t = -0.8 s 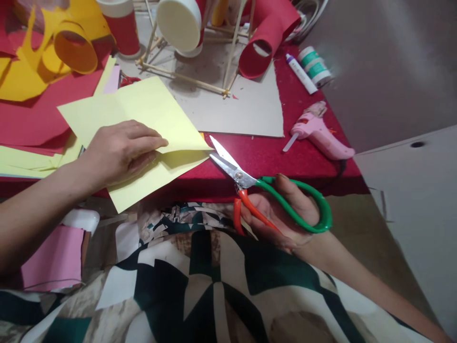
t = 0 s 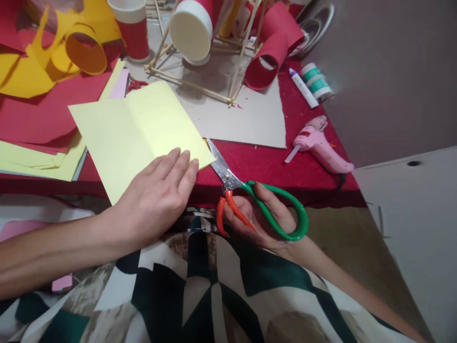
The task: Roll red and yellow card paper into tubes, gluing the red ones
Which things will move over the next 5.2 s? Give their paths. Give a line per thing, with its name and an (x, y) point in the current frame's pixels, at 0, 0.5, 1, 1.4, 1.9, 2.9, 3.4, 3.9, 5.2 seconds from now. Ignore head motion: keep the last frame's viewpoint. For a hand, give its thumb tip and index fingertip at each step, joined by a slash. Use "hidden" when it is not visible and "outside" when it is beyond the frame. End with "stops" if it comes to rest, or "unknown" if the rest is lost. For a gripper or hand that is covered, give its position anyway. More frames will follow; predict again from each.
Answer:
large scissors with green and orange handles: (233, 183) (230, 181) (229, 182) (227, 182) (221, 179) (223, 184) (224, 183) (221, 181) (224, 183)
large pale yellow card sheet: (139, 139) (137, 140) (136, 140) (133, 140) (132, 142) (134, 144) (137, 143) (138, 144) (144, 149)
left hand: (181, 191)/(195, 164) (175, 190)/(190, 170) (172, 188)/(189, 171) (170, 186)/(187, 172) (169, 188)/(185, 177) (168, 193)/(186, 184) (166, 193)/(187, 184) (170, 197)/(189, 189) (166, 204)/(189, 198)
right hand: (252, 180)/(232, 221) (246, 180)/(228, 217) (243, 185)/(232, 218) (243, 184)/(230, 219) (240, 178)/(220, 216) (238, 189)/(225, 224) (241, 182)/(225, 220) (234, 181)/(219, 214) (236, 182)/(218, 218)

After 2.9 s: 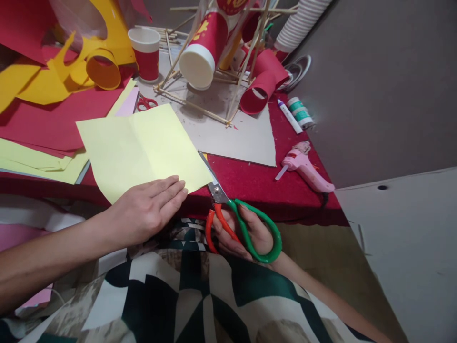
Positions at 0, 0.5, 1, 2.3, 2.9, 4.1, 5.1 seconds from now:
large scissors with green and orange handles: (221, 195) (222, 194) (219, 192) (222, 195) (222, 193) (223, 191) (225, 185)
large pale yellow card sheet: (141, 152) (144, 152) (145, 152) (150, 157) (157, 159) hidden (159, 164)
left hand: (169, 201)/(186, 193) (166, 200)/(187, 193) (170, 205)/(189, 199) (166, 211)/(189, 207) (191, 167)/(190, 130) unknown
right hand: (235, 201)/(221, 234) (237, 194)/(222, 230) (231, 193)/(217, 224) (233, 195)/(216, 228) (234, 196)/(216, 225) (232, 195)/(219, 224) (233, 187)/(219, 217)

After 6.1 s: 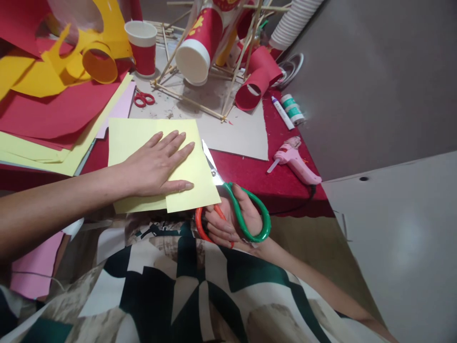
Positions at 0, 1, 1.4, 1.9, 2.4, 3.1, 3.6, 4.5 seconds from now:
large scissors with green and orange handles: (218, 181) (220, 185) (221, 186) (220, 191) (218, 190) (217, 188) (215, 184) (213, 180)
large pale yellow card sheet: (159, 164) (159, 165) (159, 167) (157, 174) (156, 175) (154, 176) stops
left hand: (192, 186)/(192, 146) (192, 189)/(193, 148) (192, 191)/(194, 149) (190, 198)/(192, 155) (189, 202)/(189, 157) (187, 204)/(190, 159) (186, 205)/(188, 162) (185, 206)/(189, 163)
right hand: (227, 181)/(215, 212) (229, 185)/(217, 217) (230, 187)/(221, 218) (229, 192)/(222, 224) (228, 190)/(212, 221) (227, 190)/(214, 225) (224, 186)/(212, 216) (224, 183)/(222, 224)

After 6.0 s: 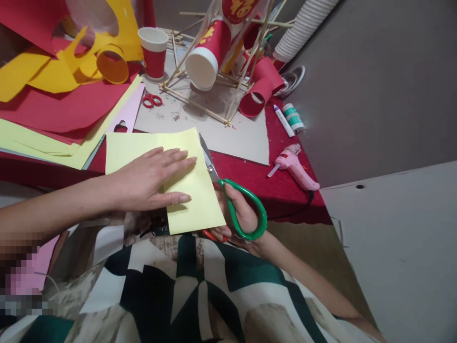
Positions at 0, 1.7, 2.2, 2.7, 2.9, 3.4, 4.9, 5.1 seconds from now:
large scissors with green and orange handles: (216, 178) (230, 176) (233, 173) (239, 151) (242, 142) (219, 142) (226, 123) (226, 123)
large pale yellow card sheet: (157, 178) (145, 191) (146, 193) (143, 189) (141, 182) (137, 155) (114, 105) (91, 93)
small pale yellow card piece: hidden (205, 192) (211, 192) (209, 186) (188, 141) (156, 65) (219, 49) (233, 62)
left hand: (190, 197)/(195, 159) (200, 143)/(199, 149) (195, 145)/(197, 142) (191, 136)/(194, 132) (171, 94)/(173, 95) (98, 4)/(104, 15) (63, 53)/(41, 52) (48, 32)/(36, 25)
right hand: (222, 183)/(207, 212) (229, 177)/(201, 182) (231, 171)/(198, 188) unknown

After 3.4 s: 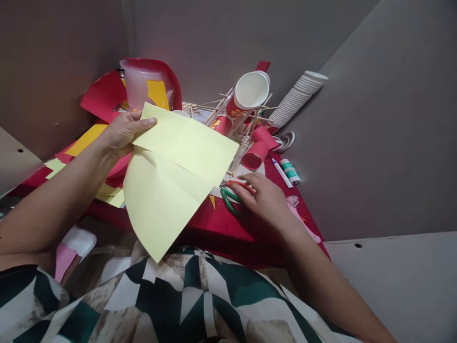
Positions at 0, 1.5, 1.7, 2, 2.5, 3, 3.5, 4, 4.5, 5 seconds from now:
large scissors with green and orange handles: (228, 192) (234, 184) stops
large pale yellow card sheet: (163, 197) (151, 159) (137, 151) stops
small pale yellow card piece: (187, 145) (229, 138) (238, 146) (216, 171) (200, 181) (211, 186) (216, 192) (206, 176) stops
left hand: (161, 122)/(161, 121) (132, 136)/(120, 135) (127, 126)/(122, 124) (200, 129)/(194, 145) (196, 170)/(189, 166) (193, 168)/(203, 167) (201, 185)/(210, 184) (195, 164)/(196, 163) (196, 166)/(196, 163) (203, 163)/(194, 163)
right hand: (233, 184)/(234, 183) (255, 152)/(251, 163) (259, 156)/(259, 166) (237, 189)/(225, 187) (211, 213)/(203, 202) (215, 189)/(215, 188) (215, 189)/(206, 188) (238, 169)/(238, 154) (228, 178)/(221, 175) (224, 177)/(223, 164)

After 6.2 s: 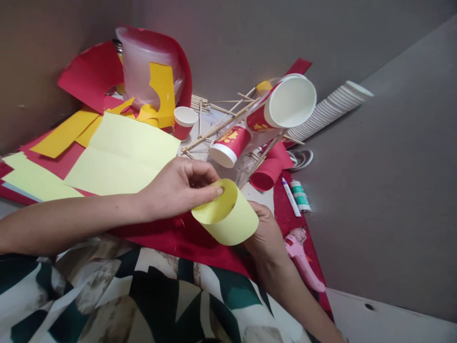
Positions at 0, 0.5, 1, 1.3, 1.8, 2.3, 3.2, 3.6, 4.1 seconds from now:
small pale yellow card piece: (226, 212) (224, 214) (232, 219) (238, 211) (226, 211) (229, 183) (238, 193) (236, 194) (234, 194)
left hand: (225, 192)/(221, 196) (215, 191)/(210, 198) (209, 186)/(213, 185) (222, 169)/(203, 192) (223, 198)/(196, 202) (215, 184)/(196, 192) (223, 195)/(207, 192) (220, 198)/(209, 192) (221, 191)/(205, 199)
right hand: (224, 215)/(225, 203) (227, 212)/(232, 202) (248, 223)/(249, 210) (257, 213)/(257, 205) (239, 208)/(230, 207) (275, 189)/(250, 191) (252, 197)/(247, 192) (250, 197)/(245, 193) (252, 198)/(243, 197)

